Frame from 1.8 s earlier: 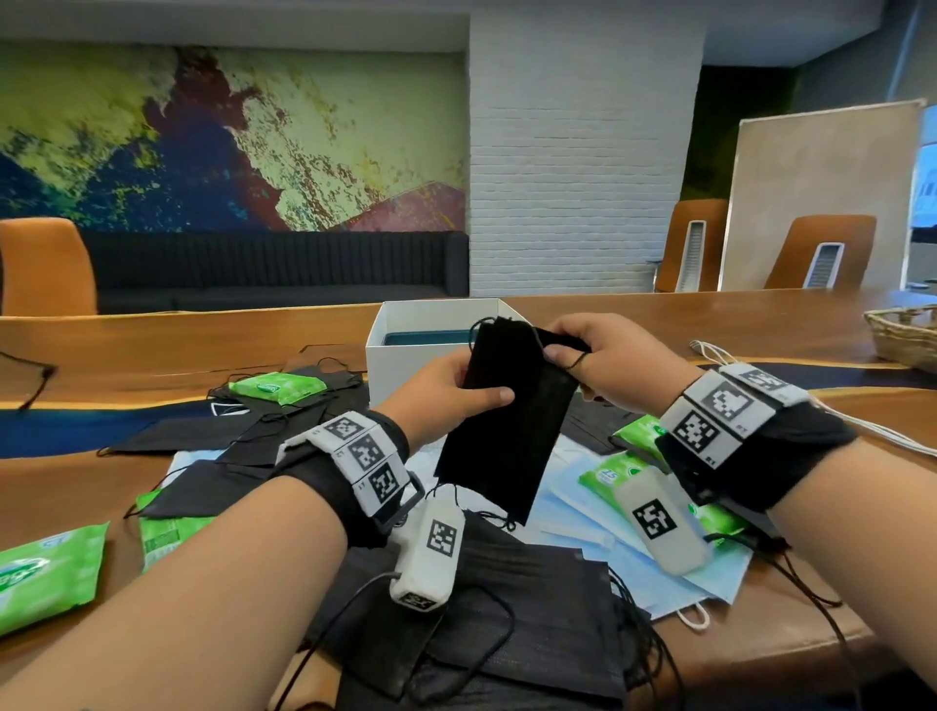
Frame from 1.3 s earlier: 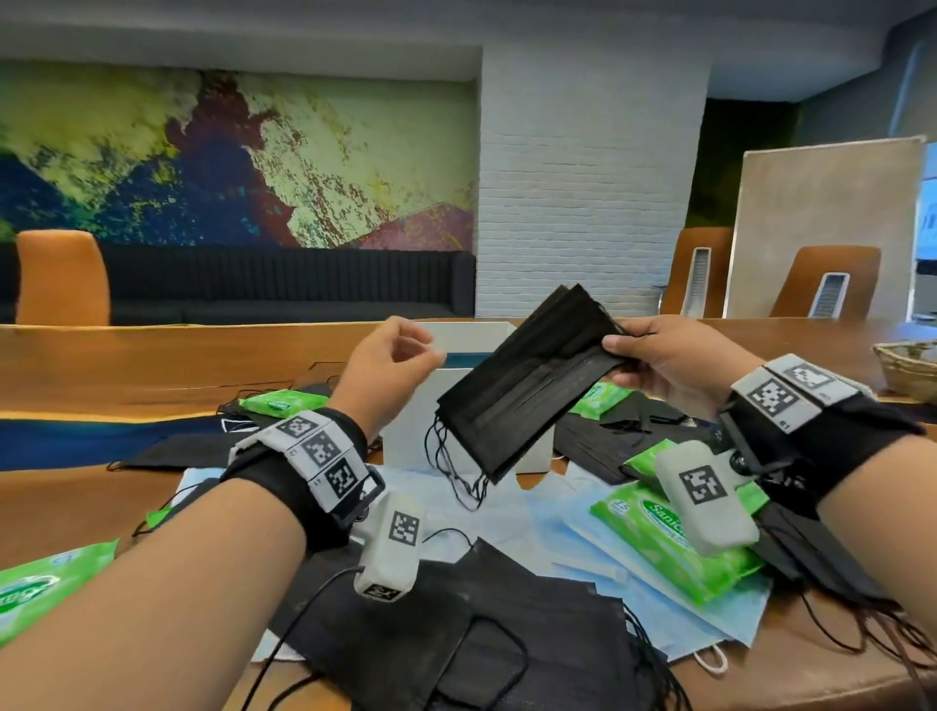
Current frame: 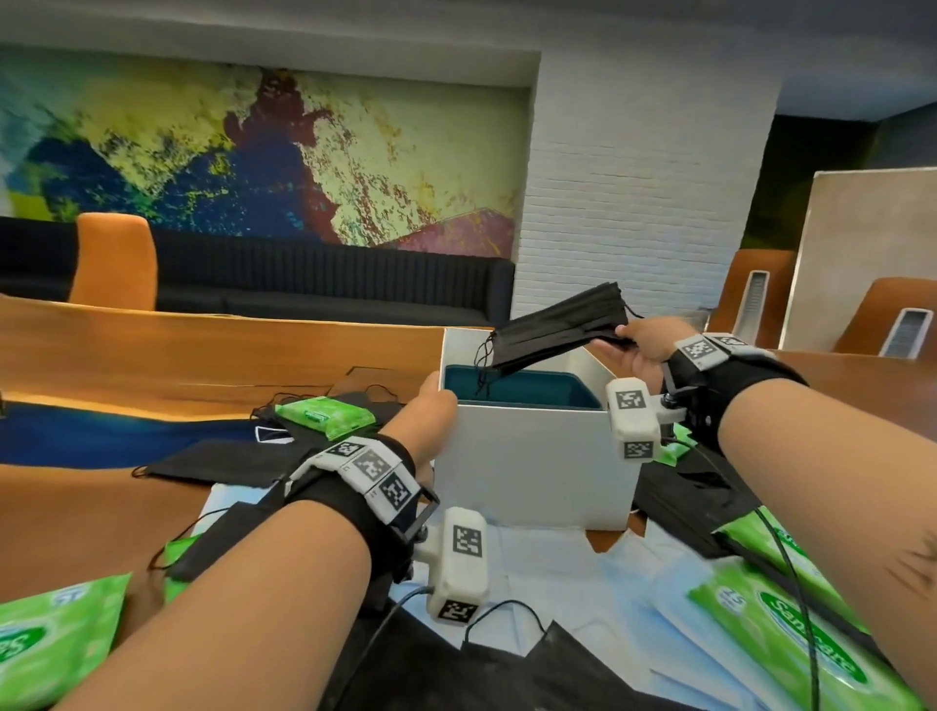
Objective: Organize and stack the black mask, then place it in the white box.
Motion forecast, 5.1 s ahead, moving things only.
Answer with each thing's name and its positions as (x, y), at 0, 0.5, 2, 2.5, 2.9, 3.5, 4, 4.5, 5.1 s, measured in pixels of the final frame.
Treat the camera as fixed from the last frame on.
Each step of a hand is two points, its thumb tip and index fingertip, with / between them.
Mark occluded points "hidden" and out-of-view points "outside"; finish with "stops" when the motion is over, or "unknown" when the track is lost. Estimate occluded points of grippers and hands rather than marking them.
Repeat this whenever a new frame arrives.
stack of black masks: (556, 328) (550, 393) hidden hidden hidden hidden hidden hidden hidden
stack of black masks: (490, 682) (490, 682) (490, 682) (490, 682) outside (460, 432) (458, 442) (511, 432) (501, 454)
left hand: (444, 399)/(463, 385) (447, 401)/(465, 384) (437, 385)/(425, 419) outside/(472, 650) (451, 710)/(443, 668) (450, 423)/(453, 406) (440, 431)/(451, 407) (447, 433)/(473, 415) (479, 443)/(480, 432)
right hand: (615, 330)/(600, 324) (586, 382)/(583, 377) (650, 442)/(625, 454) outside/(608, 705) outside/(638, 703) (659, 524)/(650, 495) (650, 401)/(658, 400) (615, 428)/(604, 412) (543, 470)/(539, 467)

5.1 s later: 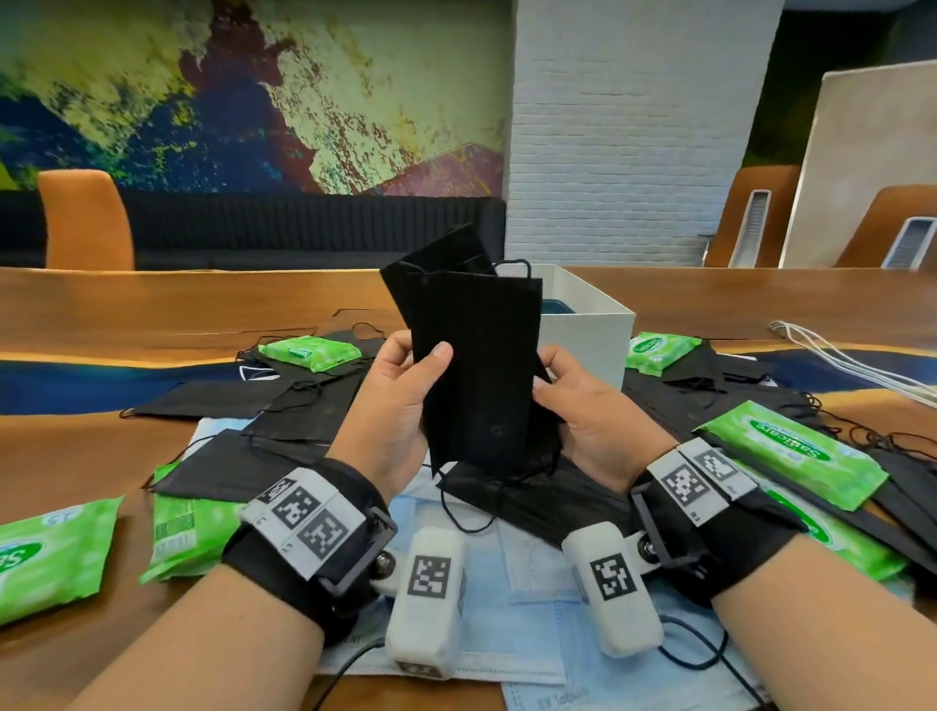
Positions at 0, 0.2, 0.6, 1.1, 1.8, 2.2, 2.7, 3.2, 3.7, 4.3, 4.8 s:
stack of black masks: (480, 367) (478, 389) (477, 401) (488, 405) (463, 377) (397, 372) (396, 364) (427, 391) (421, 387) (446, 395) (438, 393)
black mask: (549, 501) (549, 501) (549, 501) (549, 501) (549, 501) (557, 495) (561, 488) (602, 502) (607, 495) (523, 385) hidden
left hand: (450, 348)/(450, 336) (456, 349)/(446, 347) (453, 350)/(441, 336) (478, 350)/(464, 320) (463, 360)/(460, 337) (393, 321)/(387, 308) (383, 313)/(392, 316) (416, 357)/(419, 335) (406, 348)/(419, 334) (415, 356)/(440, 341) (417, 356)/(437, 337)
right hand: (517, 372)/(513, 368) (525, 355)/(523, 357) (521, 379)/(505, 353) (508, 360)/(491, 340) (480, 287)/(513, 327) (556, 456)/(564, 453) (575, 466)/(591, 457) (596, 497)/(632, 465) (606, 466)/(629, 470) (539, 376)/(525, 366) (508, 371)/(480, 383)

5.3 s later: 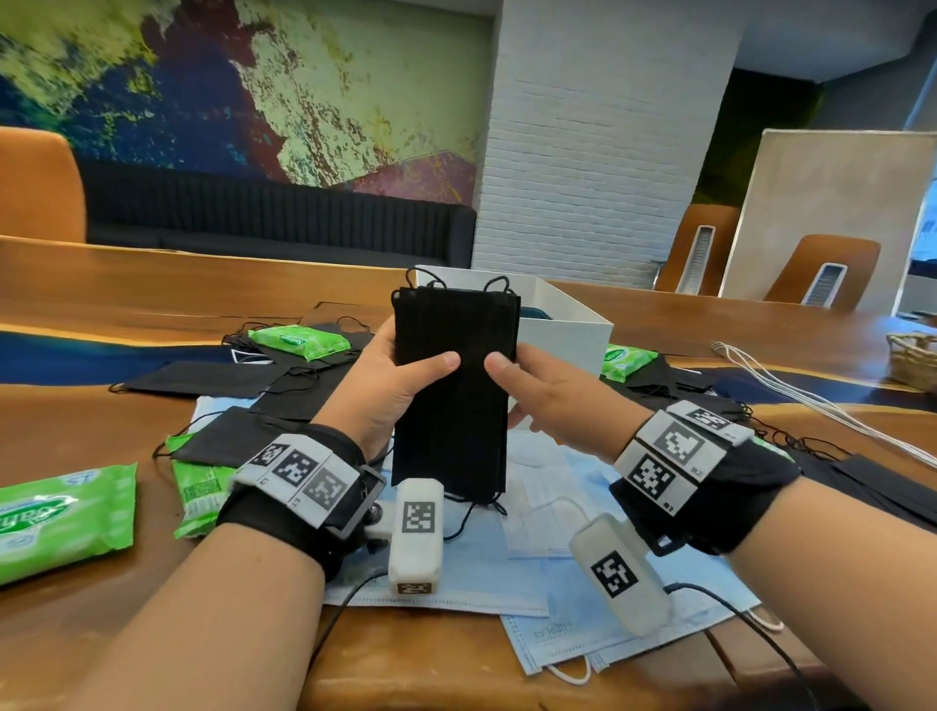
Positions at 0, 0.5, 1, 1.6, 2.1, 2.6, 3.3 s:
stack of black masks: (454, 393) (460, 413) (459, 408) (472, 409) (476, 408) (477, 408) (575, 280)
left hand: (459, 359)/(447, 316) (465, 362)/(461, 338) (478, 401)/(486, 365) (487, 418)/(490, 372) (486, 418)/(484, 371) (496, 421)/(493, 382) (433, 301)/(432, 299)
right hand: (484, 352)/(475, 359) (464, 395)/(469, 352) (459, 407)/(457, 351) (514, 332)/(508, 337) (553, 256)/(556, 287) (501, 364)/(490, 347) (649, 239)/(640, 235)

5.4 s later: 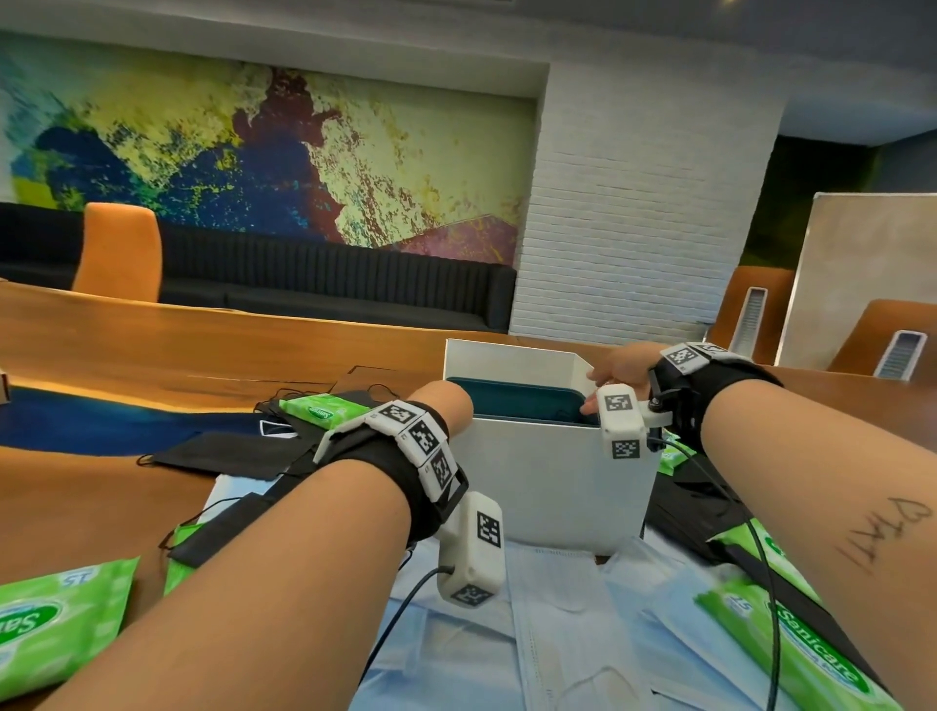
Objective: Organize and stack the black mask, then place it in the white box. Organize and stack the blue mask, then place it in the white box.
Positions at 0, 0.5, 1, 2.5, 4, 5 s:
stack of blue masks: (571, 630) (571, 630) (571, 630) (554, 510) (436, 446) (453, 458)
right hand: (588, 380)/(587, 375) (609, 339)/(599, 346) (714, 469)/(698, 476) (719, 486)/(708, 489) (552, 539)/(543, 550) (607, 462)/(606, 470)

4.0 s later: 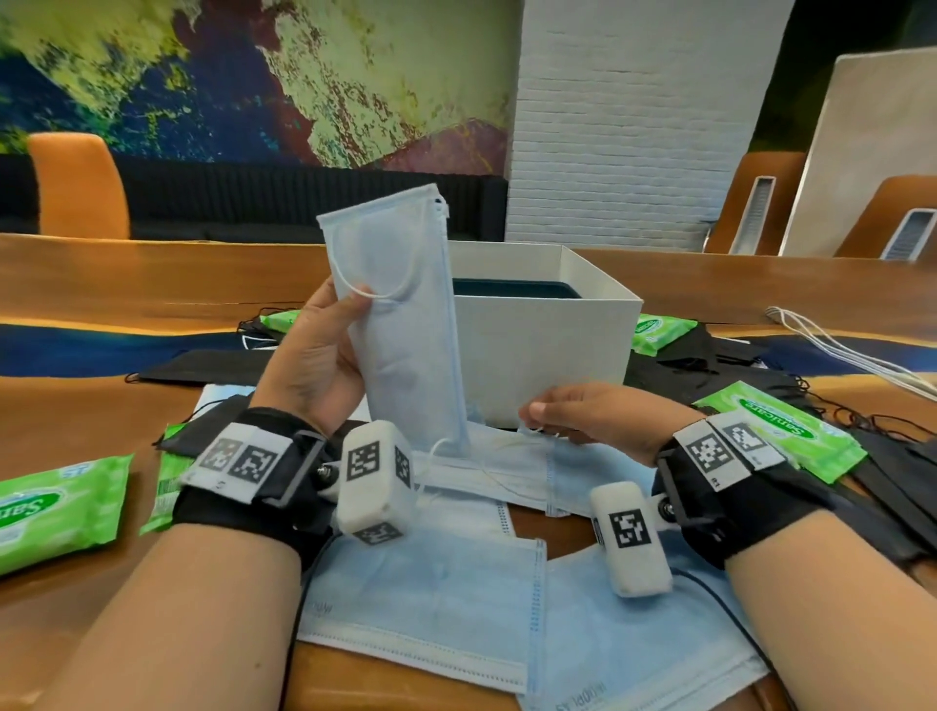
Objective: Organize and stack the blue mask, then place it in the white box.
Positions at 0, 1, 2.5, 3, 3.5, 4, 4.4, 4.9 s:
stack of blue masks: (401, 323) (428, 334) (427, 348) (456, 369) (478, 369) (486, 383) stops
blue mask: (597, 474) (597, 474) (603, 481) (588, 325) hidden hidden hidden hidden
left hand: (377, 291)/(390, 259) (390, 291)/(404, 277) (399, 293)/(391, 270) (432, 303)/(445, 289) (443, 309)/(461, 295) (466, 324)/(417, 265) (497, 343)/(487, 301) (506, 343)/(491, 299)
right hand: (527, 408)/(522, 422) (575, 323)/(574, 331) (623, 492)/(617, 450) (607, 330)/(610, 328) (533, 379)/(519, 350) (514, 370)/(501, 358) (513, 414)/(501, 365) (500, 425)/(490, 386)

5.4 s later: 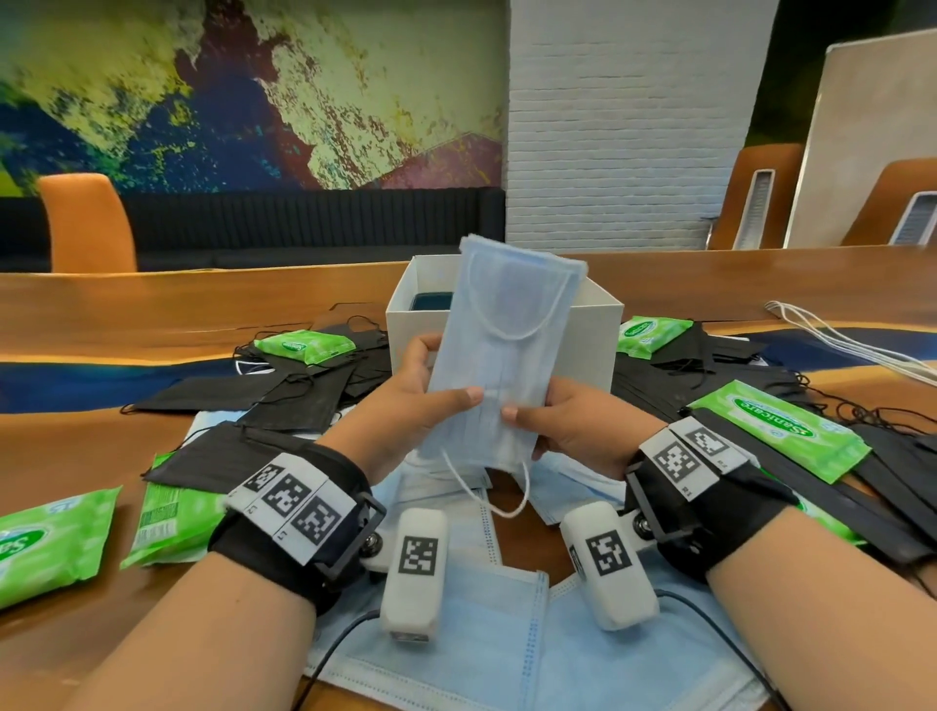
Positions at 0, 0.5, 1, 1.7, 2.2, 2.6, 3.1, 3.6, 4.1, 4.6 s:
stack of blue masks: (501, 355) (503, 328) (502, 239) (464, 285) (462, 301) hidden hidden hidden hidden hidden
blue mask: (447, 645) (447, 645) (447, 645) (447, 645) (447, 645) (447, 645) (447, 645) (447, 645) (414, 653) (430, 520)
blue mask: (637, 660) (637, 660) (637, 660) (637, 660) (637, 660) (637, 660) (637, 660) (637, 660) (625, 679) (597, 546)
left hand: (490, 392)/(462, 343) (472, 373)/(466, 347) (412, 271)/(428, 281) (411, 266)/(407, 271) (445, 301)/(435, 313) (449, 292)/(444, 279) (429, 275)/(434, 264) (408, 505)/(422, 488) (420, 575)/(431, 535) (423, 459)/(407, 446)
right hand: (500, 412)/(488, 402) (518, 360)/(513, 334) (580, 218)/(591, 213) (592, 287)/(585, 310) (586, 289)/(567, 290) (588, 290)/(567, 291) (598, 293)/(590, 311) (548, 430)/(546, 440) (606, 605)/(589, 566) (608, 470)/(618, 464)

